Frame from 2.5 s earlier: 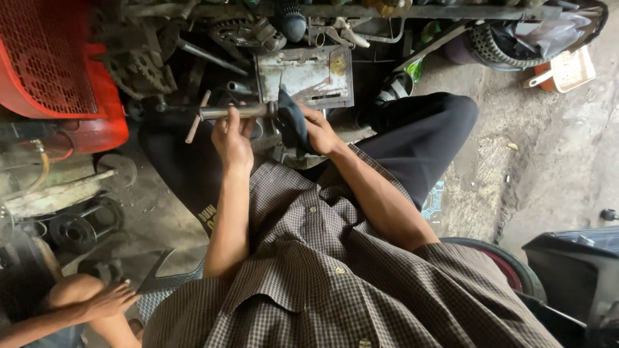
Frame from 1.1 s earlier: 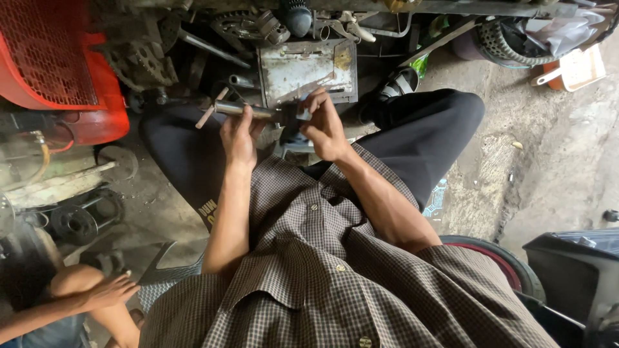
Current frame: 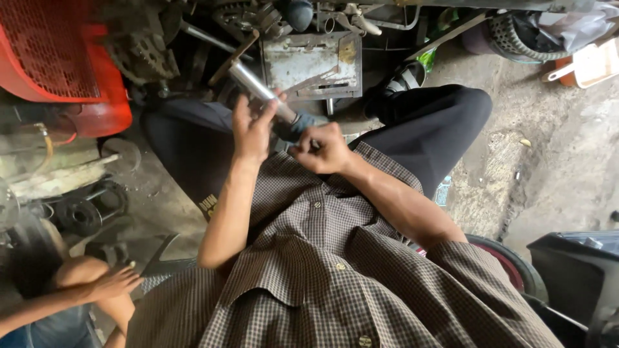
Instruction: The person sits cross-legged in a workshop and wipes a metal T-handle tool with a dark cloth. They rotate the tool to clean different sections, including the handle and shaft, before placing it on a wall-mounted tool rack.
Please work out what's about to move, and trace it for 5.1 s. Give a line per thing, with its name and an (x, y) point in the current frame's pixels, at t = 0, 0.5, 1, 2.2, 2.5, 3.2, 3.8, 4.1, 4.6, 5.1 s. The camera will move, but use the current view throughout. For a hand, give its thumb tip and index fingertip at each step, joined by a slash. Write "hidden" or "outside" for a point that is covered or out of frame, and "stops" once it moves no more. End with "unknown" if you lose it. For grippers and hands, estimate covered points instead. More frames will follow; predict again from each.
metal T-handle socket wrench: (259, 90) (247, 102) (241, 112) (195, 120) (241, 134) (245, 130) (233, 118) (239, 118) (240, 112) (246, 111)
dark blue-grey cloth: (301, 129) (299, 122) (292, 136) (310, 120) (316, 123) (288, 130) (300, 117) (304, 117) (322, 113) (316, 107)
left hand: (277, 103)/(264, 82) (258, 116)/(253, 94) (262, 127)/(254, 107) (220, 114)/(216, 110) (241, 140)/(247, 128) (242, 141)/(250, 123) (221, 119)/(234, 107) (226, 113)/(243, 108) (241, 109)/(251, 106) (254, 109)/(259, 99)
right hand: (298, 146)/(312, 148) (290, 163)/(296, 161) (288, 167)/(304, 166) (317, 127)/(321, 127) (333, 117)/(346, 105) (320, 97)/(310, 94) (331, 127)/(329, 127) (329, 127)/(328, 127) (341, 124)/(338, 111) (334, 145)/(353, 81)

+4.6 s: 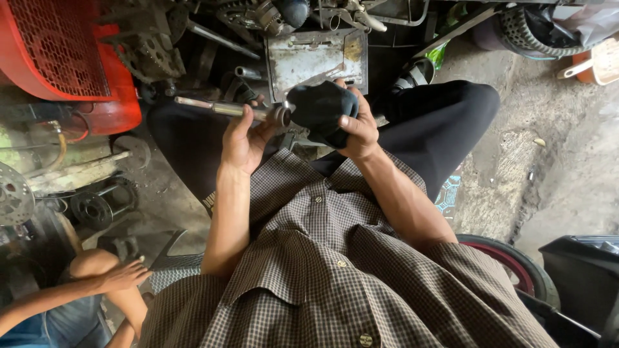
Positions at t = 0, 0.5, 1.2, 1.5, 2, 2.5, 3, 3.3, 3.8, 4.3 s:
metal T-handle socket wrench: (244, 111) (249, 110) (271, 127) (279, 134) (259, 130) (266, 139) (256, 140) (250, 132) (249, 130) (252, 122)
dark blue-grey cloth: (322, 111) (316, 106) (317, 113) (329, 125) (303, 106) (317, 124) (301, 136) (304, 143) (300, 137) (293, 135)
left hand: (244, 108)/(255, 105) (257, 108)/(263, 99) (284, 120)/(287, 118) (299, 141)/(292, 121) (277, 124)/(280, 118) (288, 144)/(284, 126) (272, 134)/(279, 134) (270, 134)/(268, 119) (281, 126)/(276, 125) (269, 114)/(281, 117)
right hand: (342, 123)/(338, 109) (333, 143)/(353, 79) (306, 124)/(301, 105) (325, 124)/(351, 68) (315, 152)/(288, 177) (331, 142)/(356, 75) (307, 166)/(292, 221) (322, 156)/(343, 114) (309, 166)/(309, 186) (306, 151)/(274, 178)

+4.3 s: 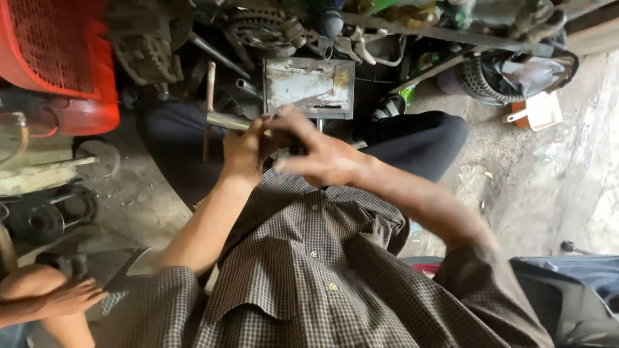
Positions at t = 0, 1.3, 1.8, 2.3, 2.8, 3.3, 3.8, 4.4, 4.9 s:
metal T-handle socket wrench: (242, 125) (268, 135) (246, 123) (244, 124) (247, 120) (239, 119) (236, 115) (247, 132) (236, 124)
dark blue-grey cloth: (288, 137) (314, 142) (288, 134) (288, 135) (357, 122) (286, 138) (294, 135) (294, 152) (294, 111)
left hand: (260, 118)/(270, 122) (272, 135)/(284, 121) (246, 107)/(263, 112) (238, 107)/(261, 102) (244, 108)/(251, 113) (240, 104)/(246, 107) (238, 107)/(234, 108) (263, 123)/(253, 123) (244, 108)/(245, 114)
right hand: (296, 155)/(271, 177) (348, 125)/(360, 67) (319, 130)/(296, 125) (316, 145)/(307, 150) (334, 138)/(327, 137) (289, 148)/(289, 136) (286, 143)/(283, 144) (305, 132)/(289, 134) (301, 144)/(291, 127)

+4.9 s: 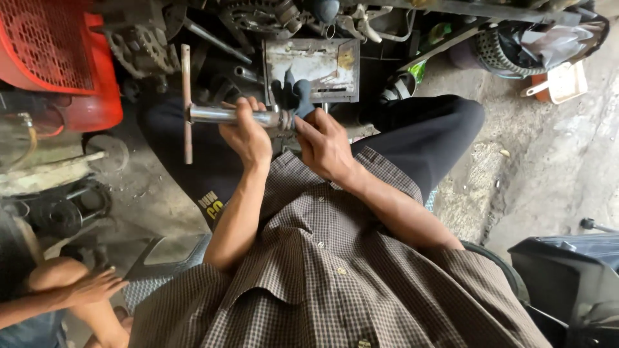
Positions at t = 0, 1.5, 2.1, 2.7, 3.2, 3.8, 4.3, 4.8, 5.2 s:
metal T-handle socket wrench: (237, 116) (235, 114) (239, 112) (260, 112) (256, 103) (282, 103) (269, 107) (237, 127) (262, 134)
dark blue-grey cloth: (295, 100) (308, 116) (290, 117) (302, 142) (295, 113) (297, 148) (283, 138) (266, 136) (283, 134)
left hand: (244, 98)/(245, 105) (229, 98)/(238, 95) (244, 99)/(258, 106) (268, 106)/(275, 113) (261, 99)/(273, 98) (296, 112)/(297, 106) (285, 122)/(279, 106) (252, 128)/(234, 125) (278, 134)/(263, 123)
right hand: (304, 134)/(292, 116) (325, 131)/(310, 106) (301, 147)/(287, 120) (303, 136)/(289, 129) (318, 130)/(299, 129) (294, 149)/(289, 144) (290, 146)/(278, 125) (270, 154)/(267, 134) (290, 118)/(271, 118)

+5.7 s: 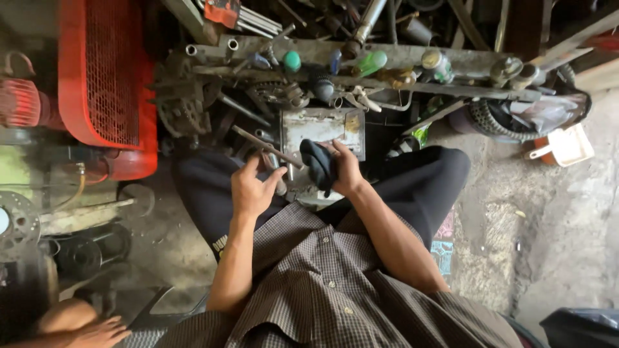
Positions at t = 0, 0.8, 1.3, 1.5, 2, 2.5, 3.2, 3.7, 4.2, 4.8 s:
metal T-handle socket wrench: (273, 166) (299, 157) (319, 150) (321, 147) (323, 150) (330, 144) (332, 164) (302, 164) (299, 167) (310, 181)
dark blue-grey cloth: (318, 165) (309, 185) (313, 168) (317, 165) (316, 167) (322, 157) (341, 147) (330, 158) (330, 156) (326, 145)
left hand: (285, 168)/(270, 155) (308, 162)/(288, 147) (287, 177)/(292, 177) (293, 175)/(301, 177) (301, 179)/(294, 162) (308, 181)/(309, 165) (323, 201)/(311, 188) (310, 182)/(297, 184) (300, 176)/(280, 176) (309, 190)/(295, 189)
right hand: (332, 136)/(308, 146) (304, 187)/(298, 180) (312, 173)/(306, 158) (317, 164)/(306, 163) (312, 160)/(307, 154) (335, 146)/(316, 149) (345, 133)/(327, 131) (326, 160)/(324, 150) (321, 150)/(314, 142) (321, 141)/(312, 141)

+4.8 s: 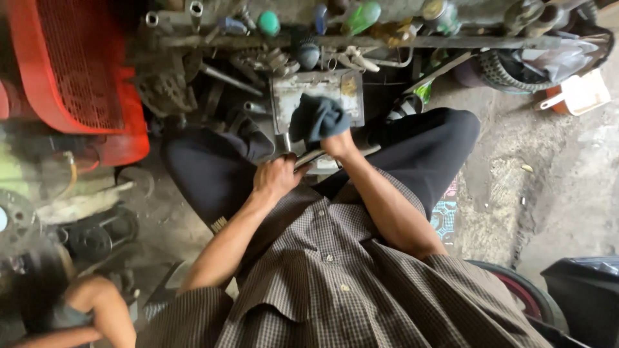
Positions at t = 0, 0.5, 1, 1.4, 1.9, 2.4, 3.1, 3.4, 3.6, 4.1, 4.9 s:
metal T-handle socket wrench: (306, 159) (297, 152) (291, 147) (273, 129) (292, 167) (300, 157) (289, 143) (286, 144) (289, 139) (247, 136) (274, 137)
dark blue-grey cloth: (319, 119) (326, 137) (316, 133) (336, 141) (312, 143) (324, 142) (311, 134) (311, 128) (310, 131) (354, 133) (293, 136)
left hand: (305, 169)/(290, 168) (301, 161)/(284, 164) (299, 152)/(285, 161) (268, 140)/(277, 160) (283, 159)/(303, 191) (302, 164)/(297, 157) (302, 154)/(296, 153) (273, 140)/(237, 127) (294, 143)/(280, 134) (244, 138)/(240, 140) (270, 140)/(260, 130)
right hand: (313, 115)/(304, 116) (314, 130)/(309, 136) (304, 142)/(300, 126) (329, 131)/(325, 136) (296, 147)/(291, 132) (314, 140)/(313, 127) (301, 131)/(300, 129) (308, 124)/(302, 114) (312, 131)/(307, 125) (344, 138)/(344, 123) (284, 144)/(278, 136)

